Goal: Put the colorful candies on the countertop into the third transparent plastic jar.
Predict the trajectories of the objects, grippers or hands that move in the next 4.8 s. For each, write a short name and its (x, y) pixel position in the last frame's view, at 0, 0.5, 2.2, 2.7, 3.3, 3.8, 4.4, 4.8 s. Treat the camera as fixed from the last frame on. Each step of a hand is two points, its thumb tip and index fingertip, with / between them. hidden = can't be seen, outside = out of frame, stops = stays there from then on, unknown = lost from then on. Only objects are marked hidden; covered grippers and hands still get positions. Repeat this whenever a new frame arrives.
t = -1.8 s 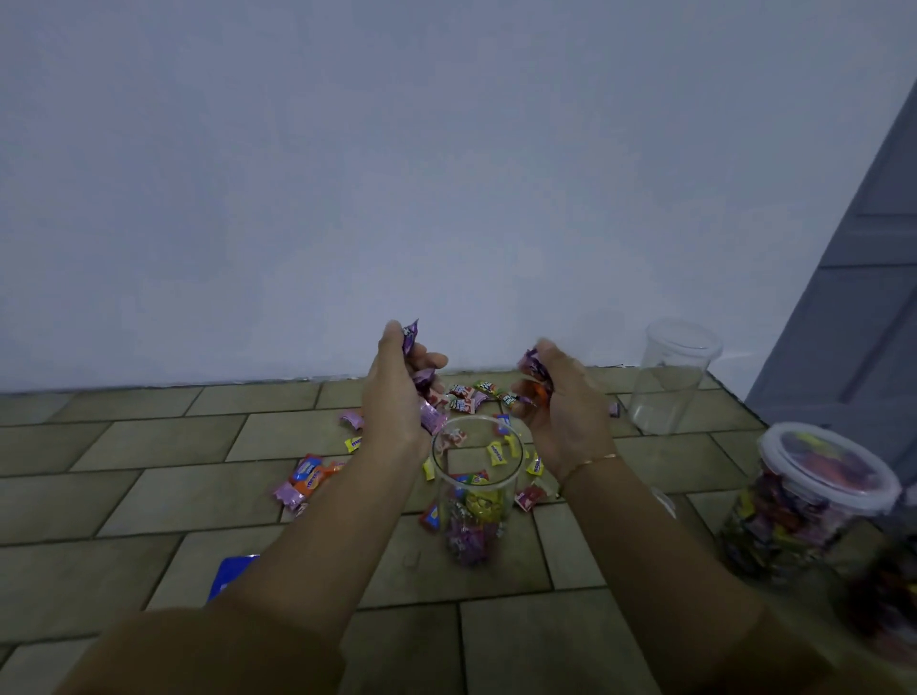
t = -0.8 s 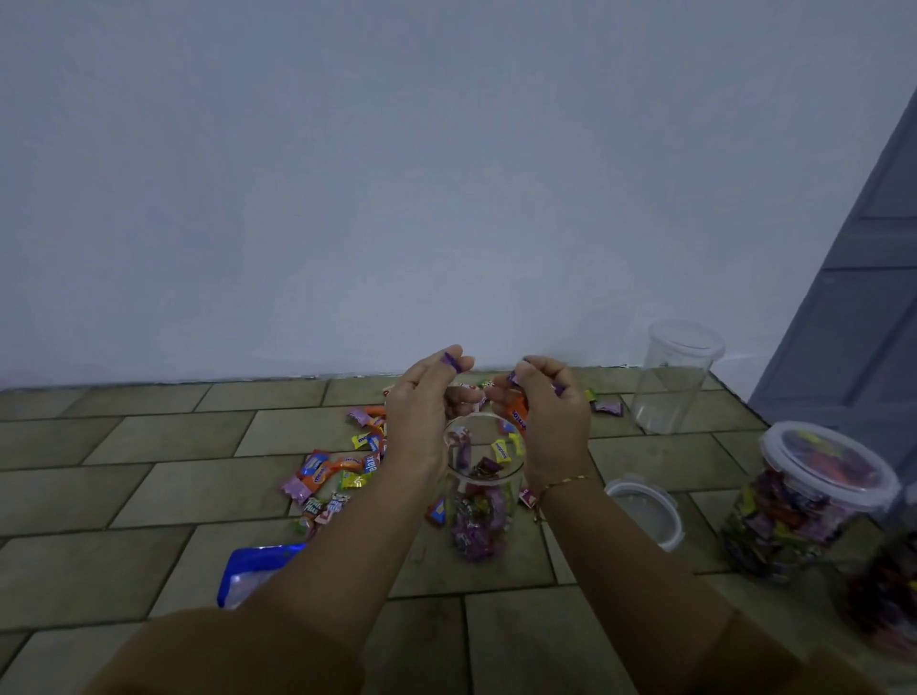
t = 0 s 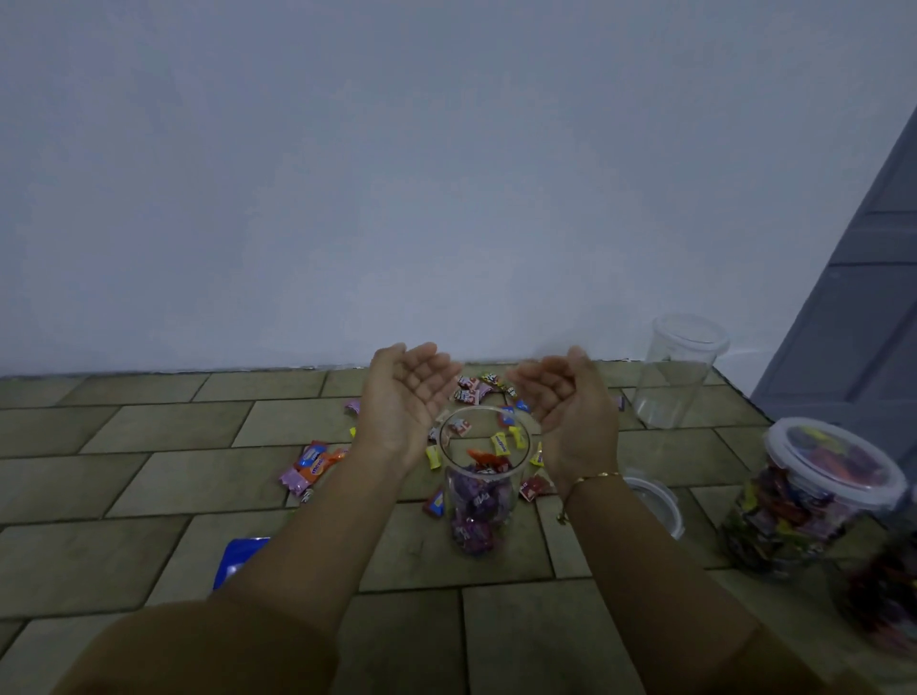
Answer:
handful of red and blue candies: hidden hidden hidden hidden (434, 376) (451, 396) hidden hidden
handful of yellow and blue candies: hidden hidden hidden hidden (536, 393) (531, 392) (506, 404) (483, 451)
left hand: (409, 344)/(441, 349) (447, 490)/(439, 430) (437, 463)/(438, 462) (357, 366)/(388, 417) (392, 319)/(433, 363) (435, 360)/(459, 386) (441, 380)/(431, 336) (442, 375)/(416, 323)
right hand: (570, 349)/(539, 363) (507, 467)/(525, 433) (525, 473)/(526, 464) (545, 448)/(552, 465) (533, 347)/(540, 346) (516, 360)/(507, 390) (480, 381)/(474, 377) (498, 378)/(468, 381)

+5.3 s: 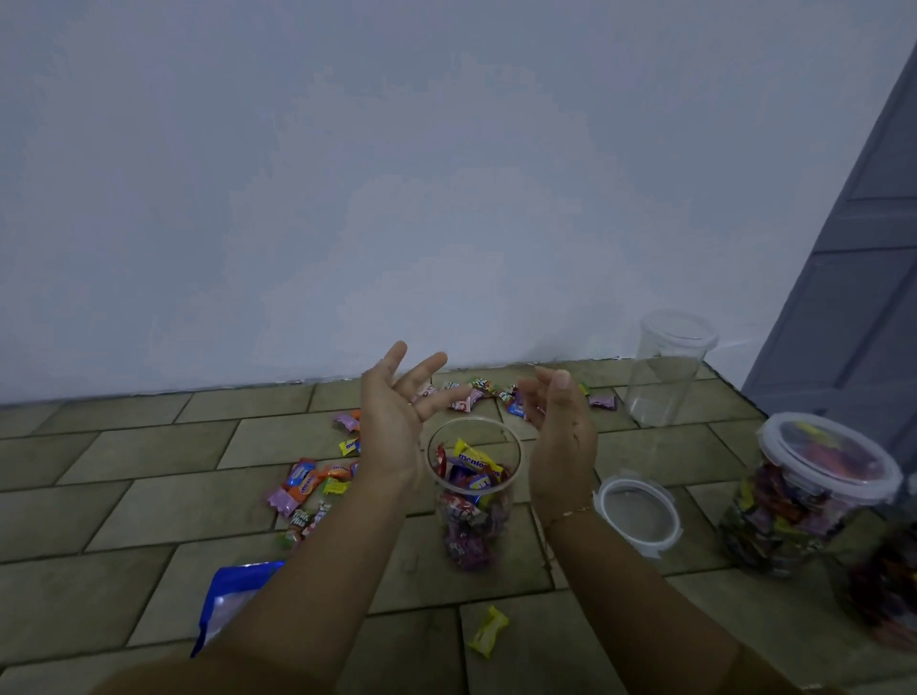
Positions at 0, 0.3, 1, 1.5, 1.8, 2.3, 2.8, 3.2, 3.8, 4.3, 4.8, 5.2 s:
handful of purple and red candies: hidden hidden hidden (470, 427) (429, 420) (372, 425) (399, 403) (411, 406) (443, 392) (473, 467) (473, 467) hidden
handful of red and orange candies: hidden (524, 398) (524, 396) (506, 429) (541, 438) (569, 472) (566, 387) (548, 412) (547, 412) (545, 411) (530, 404) (526, 410)
left hand: (390, 363)/(409, 342) (423, 371)/(432, 364) (477, 391)/(462, 367) (473, 419)/(459, 417) (441, 418)/(436, 428) (361, 405)/(374, 421) (375, 340)/(388, 381) (376, 342)/(402, 388) (433, 344)/(463, 396) (494, 398)/(474, 364) (514, 517)/(459, 432) (514, 517)/(460, 431)
right hand: (561, 372)/(532, 372) (540, 393)/(532, 402) (491, 405)/(511, 387) (511, 438)/(516, 425) (533, 427)/(534, 419) (580, 419)/(566, 433) (559, 345)/(564, 355) (541, 373)/(545, 386) (545, 375)/(549, 390) (542, 376)/(547, 386) (529, 362)/(532, 365) (520, 362)/(520, 363)

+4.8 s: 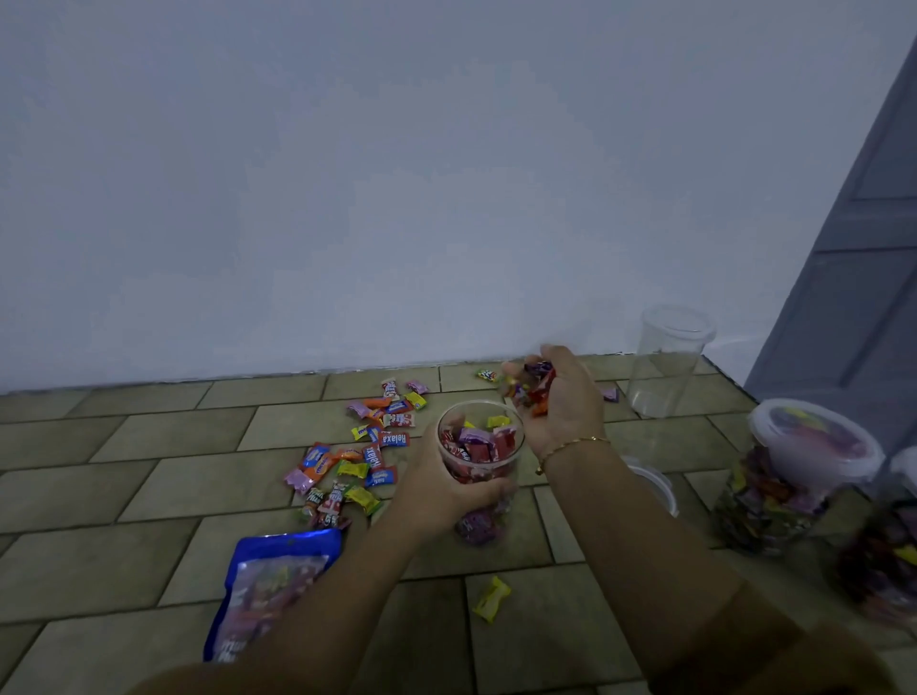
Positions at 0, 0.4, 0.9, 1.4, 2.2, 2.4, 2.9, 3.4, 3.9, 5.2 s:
yellow wrapped candy: (491, 598) (491, 598) (491, 598) (491, 598) (534, 482) (543, 415) (570, 625) (581, 629) (493, 413) (489, 447)
handful of red and orange candies: (533, 387) (529, 391) (513, 408) (483, 445) (483, 445) (483, 445) hidden hidden hidden hidden
left hand: (517, 492)/(466, 414) (516, 490)/(466, 414) (514, 493)/(465, 416) (518, 497)/(463, 420) (506, 498)/(448, 424) (500, 499)/(449, 423) (500, 496)/(447, 423) (501, 493)/(446, 422) (502, 493)/(450, 422) (518, 437)/(466, 380)
right hand: (532, 349)/(535, 351) (524, 348)/(524, 348) (535, 340)/(498, 344) (527, 375)/(526, 353) (506, 491)/(523, 471) (541, 390)/(538, 386) (530, 412)/(517, 396) (561, 615)/(565, 584) (509, 404)/(499, 400) (526, 387)/(560, 354)

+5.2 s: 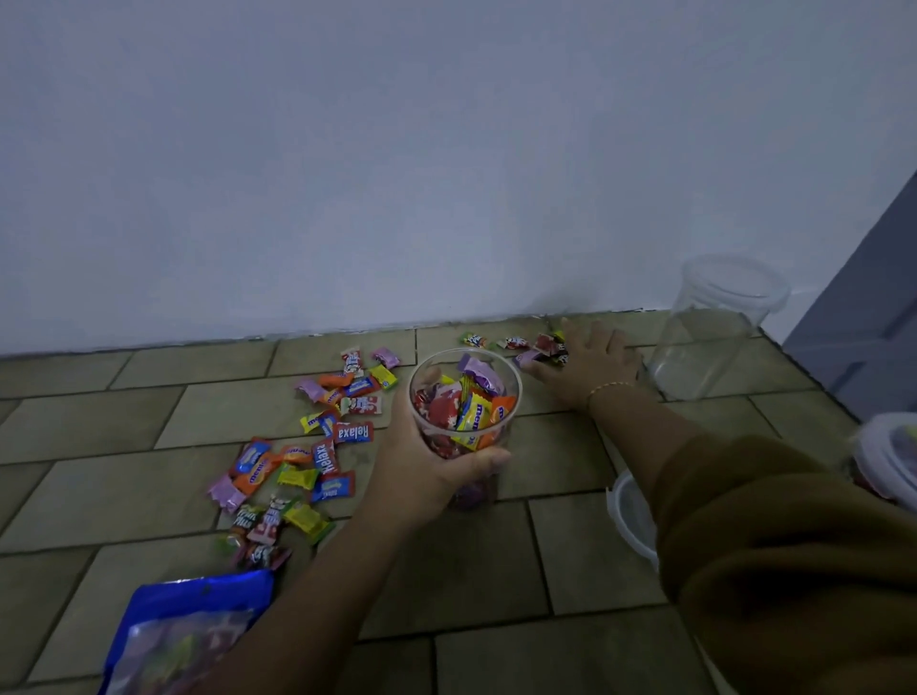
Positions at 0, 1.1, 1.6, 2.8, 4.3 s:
handful of green and purple candies: (562, 348) (551, 370) (497, 390) (463, 467) hidden
left hand: (508, 461)/(438, 371) (505, 504)/(433, 397) (502, 545)/(433, 431) (502, 590)/(386, 403) (492, 514)/(444, 470)
right hand: (523, 361)/(567, 316) (522, 372)/(522, 366) (473, 337)/(471, 357) (557, 386)/(517, 392) (470, 463)/(480, 453)

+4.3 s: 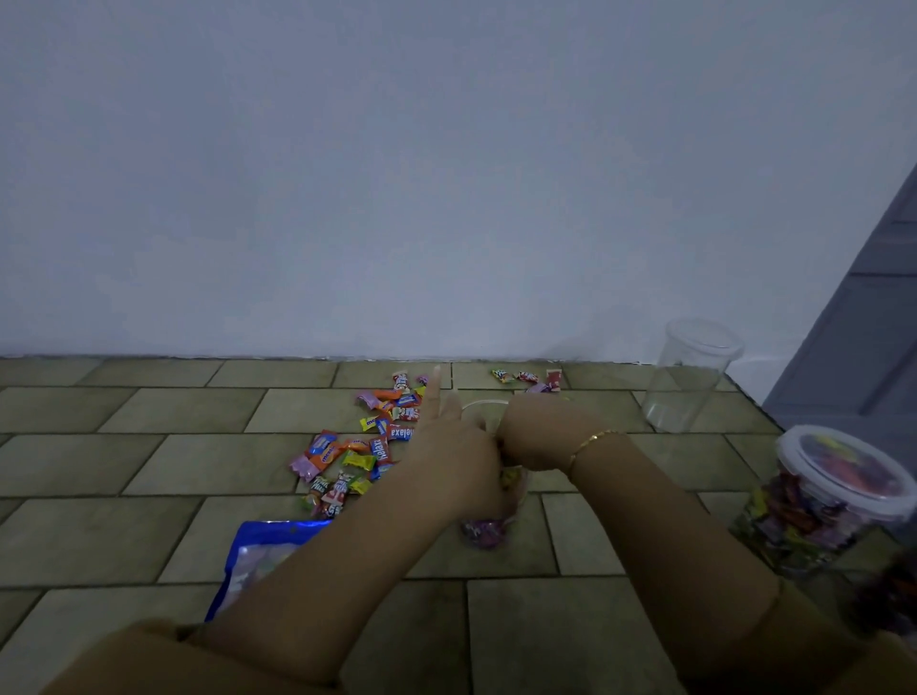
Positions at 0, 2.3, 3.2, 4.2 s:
handful of green and yellow candies: (520, 380) hidden (547, 380) (493, 427)
left hand: (521, 472)/(483, 449) (509, 444)/(477, 392) (531, 551)/(484, 474) (524, 547)/(477, 473)
right hand: (504, 442)/(510, 441) (510, 416)/(514, 405) (528, 349)/(530, 367) (556, 347)/(517, 392)

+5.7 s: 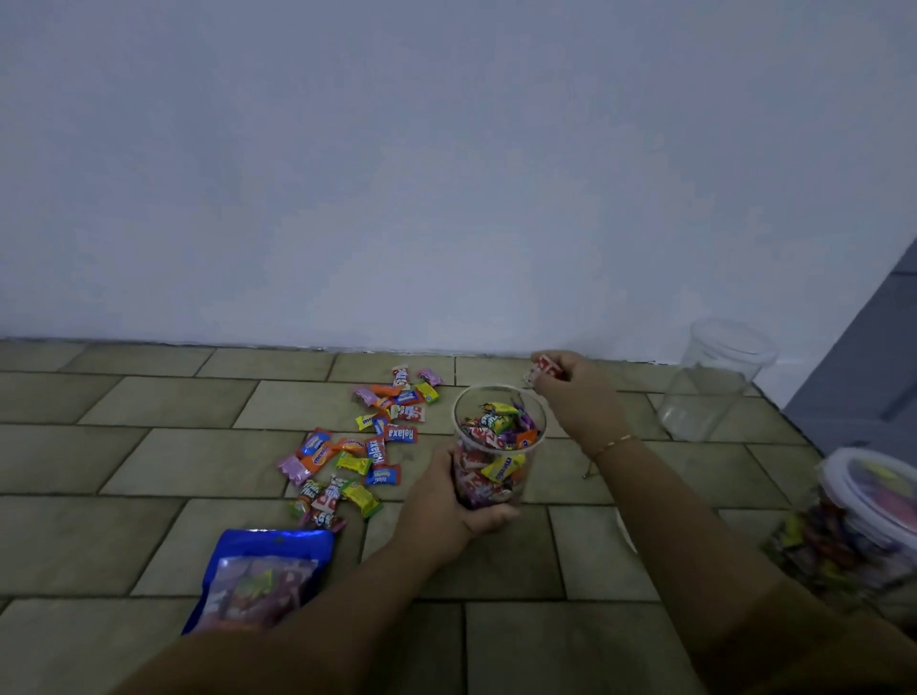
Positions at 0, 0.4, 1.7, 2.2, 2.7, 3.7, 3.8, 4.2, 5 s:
red and white wrapped candy: (545, 368) (482, 393) hidden hidden hidden hidden hidden hidden hidden
handful of mixed wrapped candies: (415, 397) (415, 397) hidden hidden (419, 385) (538, 390) (535, 394) (511, 410) (493, 419)
left hand: (522, 514)/(475, 451) (510, 533)/(464, 462) (468, 495)/(419, 436) (464, 499)/(420, 435) (466, 500)/(421, 437) (509, 547)/(457, 475) stops
right hand: (534, 372)/(530, 357) (485, 392)/(480, 379) unknown

